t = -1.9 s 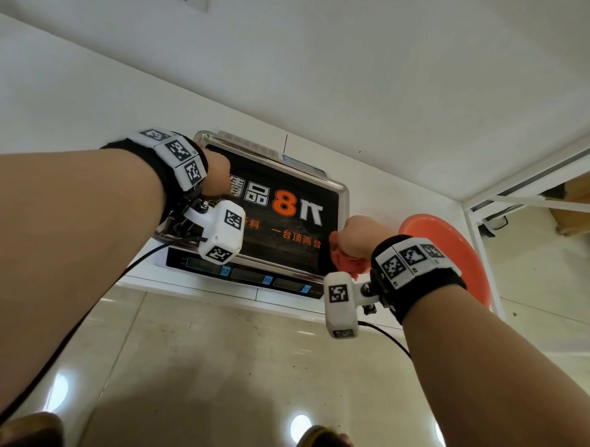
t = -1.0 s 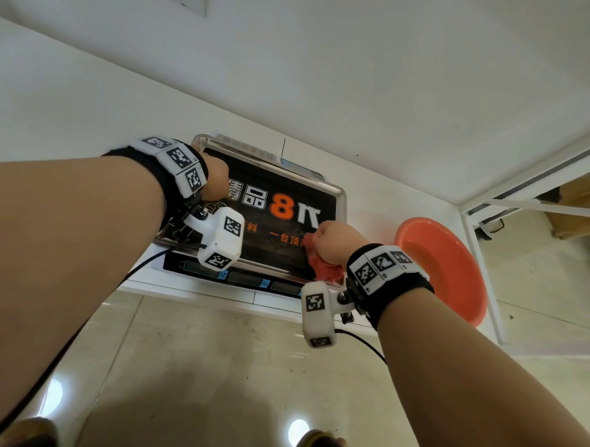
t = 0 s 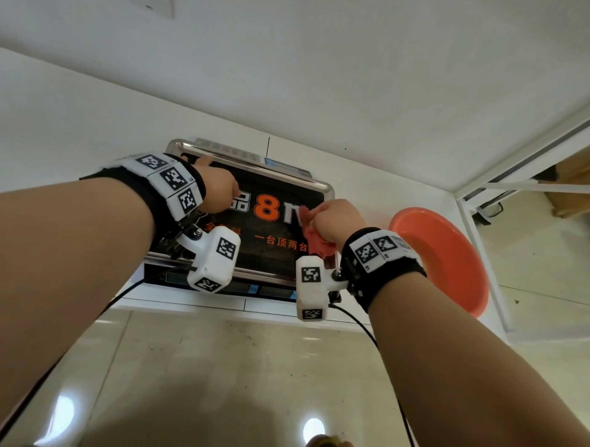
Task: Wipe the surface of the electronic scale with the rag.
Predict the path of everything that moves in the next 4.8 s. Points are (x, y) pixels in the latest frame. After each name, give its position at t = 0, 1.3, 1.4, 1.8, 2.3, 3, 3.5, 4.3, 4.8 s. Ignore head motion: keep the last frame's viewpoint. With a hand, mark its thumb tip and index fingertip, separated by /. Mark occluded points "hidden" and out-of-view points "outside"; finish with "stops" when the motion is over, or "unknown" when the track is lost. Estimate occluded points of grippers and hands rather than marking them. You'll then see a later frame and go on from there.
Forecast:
red rag: (315, 236) (303, 221) (292, 224) (276, 220) (304, 234) (291, 241) (295, 255) (317, 246) (320, 249)
left hand: (221, 196)/(236, 187) (226, 184)/(212, 186) (235, 181)/(201, 198) (229, 173)/(195, 197) (221, 176)/(203, 186) (220, 175)/(201, 182) (222, 176)/(202, 188) (215, 175)/(201, 187) (212, 176)/(199, 188)
right hand: (303, 215)/(304, 220) (292, 206)/(282, 201) (283, 208)/(273, 203) (263, 206)/(265, 203) (292, 214)/(285, 215) (286, 229)/(277, 224) (285, 244)/(281, 245) (302, 249)/(302, 235) (306, 232)/(312, 237)

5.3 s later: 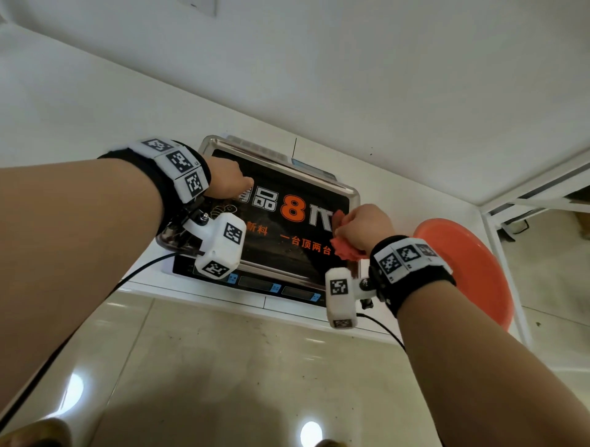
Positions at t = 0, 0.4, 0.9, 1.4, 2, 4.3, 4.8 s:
red rag: (344, 243) (343, 233) (322, 236) (312, 257) (306, 261) (321, 255) (309, 244)
left hand: (250, 178)/(227, 193) (243, 175)/(229, 184) (247, 180)/(230, 176) (241, 179)/(231, 194) (236, 191)/(230, 193) (237, 188)/(230, 189) (232, 184)/(226, 186)
right hand: (336, 228)/(340, 233) (336, 216)/(333, 221) (317, 220)/(312, 217) (305, 238)/(300, 241) (298, 238)/(302, 241) (314, 221)/(319, 225) (310, 212)/(308, 219)

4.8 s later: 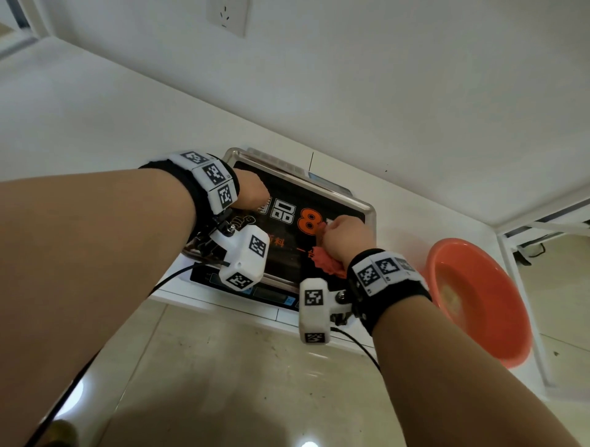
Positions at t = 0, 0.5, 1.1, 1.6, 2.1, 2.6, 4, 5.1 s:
red rag: (325, 258) (315, 246) (296, 239) (294, 227) (305, 225) (303, 223) (278, 213) (279, 210)
left hand: (253, 195)/(247, 197) (255, 187)/(250, 195) (246, 181)/(251, 176) (257, 191)/(249, 186) (260, 162)/(245, 185) (253, 194)/(258, 186) (194, 176)/(220, 176) (182, 181)/(202, 186)
right hand: (327, 226)/(325, 233) (307, 222)/(305, 227) (279, 216)/(279, 218) (284, 221)/(277, 211) (292, 217)/(296, 212) (297, 211)/(283, 201) (267, 202)/(249, 194) (270, 204)/(265, 194)

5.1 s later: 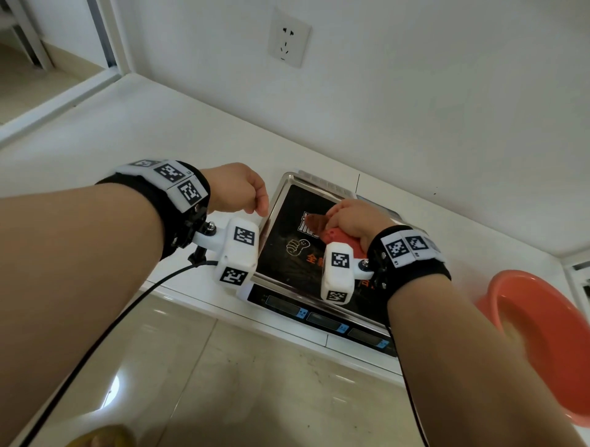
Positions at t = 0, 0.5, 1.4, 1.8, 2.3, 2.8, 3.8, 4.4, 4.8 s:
red rag: (335, 236) (312, 226) (295, 244) (297, 228) (332, 232) (319, 241) (327, 235) (331, 231) (326, 224)
left hand: (249, 206)/(267, 212) (249, 205)/(265, 201) (249, 214)/(267, 213) (246, 217)/(263, 219) (260, 225)/(265, 222) (262, 227)/(260, 224) (259, 227)/(257, 226) stops
right hand: (326, 229)/(322, 220) (300, 208)/(299, 204) (289, 240)/(269, 240) (293, 224)/(276, 222) (308, 227)/(308, 218) (313, 234)/(298, 227) (318, 226)/(308, 216) (320, 220)/(330, 212) (318, 237)/(322, 217)

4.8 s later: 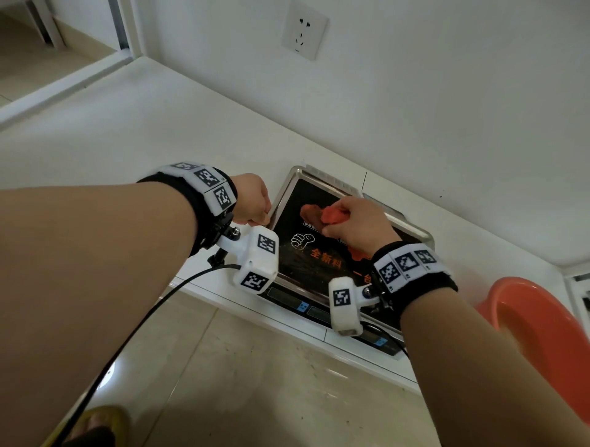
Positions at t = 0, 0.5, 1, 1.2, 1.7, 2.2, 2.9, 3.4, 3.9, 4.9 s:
red rag: (332, 219) (308, 236) (290, 233) (295, 243) (278, 252) (280, 241) (331, 227) (329, 241) (336, 243) (372, 255)
left hand: (264, 220)/(261, 219) (267, 221)/(267, 218) (268, 222)/(270, 217) (266, 223)/(269, 218) (265, 226)/(268, 218) (265, 225)/(269, 219) (266, 227)/(271, 220) (272, 226)/(274, 217) (290, 212)/(304, 209) (281, 192)/(296, 193)
right hand: (323, 232)/(328, 212) (315, 244)/(305, 232) (293, 230)/(273, 230) (305, 234)/(282, 242) (283, 247)/(262, 263) (290, 240)/(272, 252) (337, 229)/(314, 222) (335, 244)/(310, 235) (341, 250)/(318, 237) (364, 242)/(357, 231)

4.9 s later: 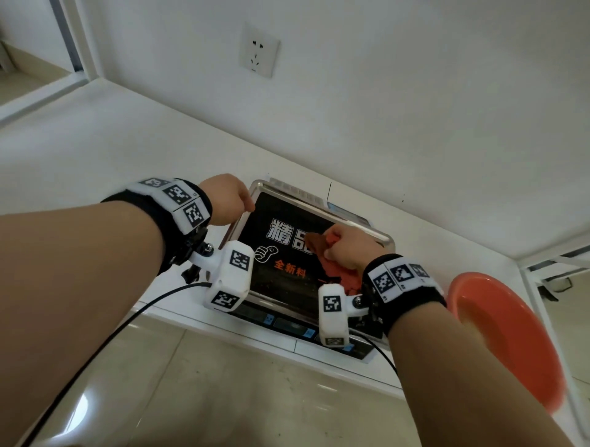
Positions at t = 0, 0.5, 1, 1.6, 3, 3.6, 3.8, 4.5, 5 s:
red rag: (334, 262) (318, 253) (297, 259) (317, 252) (329, 307) (347, 318) (315, 306) (312, 289) (312, 282)
left hand: (238, 206)/(255, 207) (248, 225)/(261, 223) (236, 225)/(259, 224) (243, 230)/(263, 228) (248, 234)/(269, 234) (249, 237)/(269, 237) (246, 235)/(270, 236) (242, 237)/(270, 236) (241, 236)/(268, 235)
right hand: (326, 250)/(319, 239) (314, 245)/(301, 228) (292, 252)/(268, 244) (323, 248)/(298, 241) (317, 287)/(319, 287) (334, 305)/(339, 299) (305, 291)/(302, 284) (307, 285)/(305, 274) (308, 273)/(293, 265)

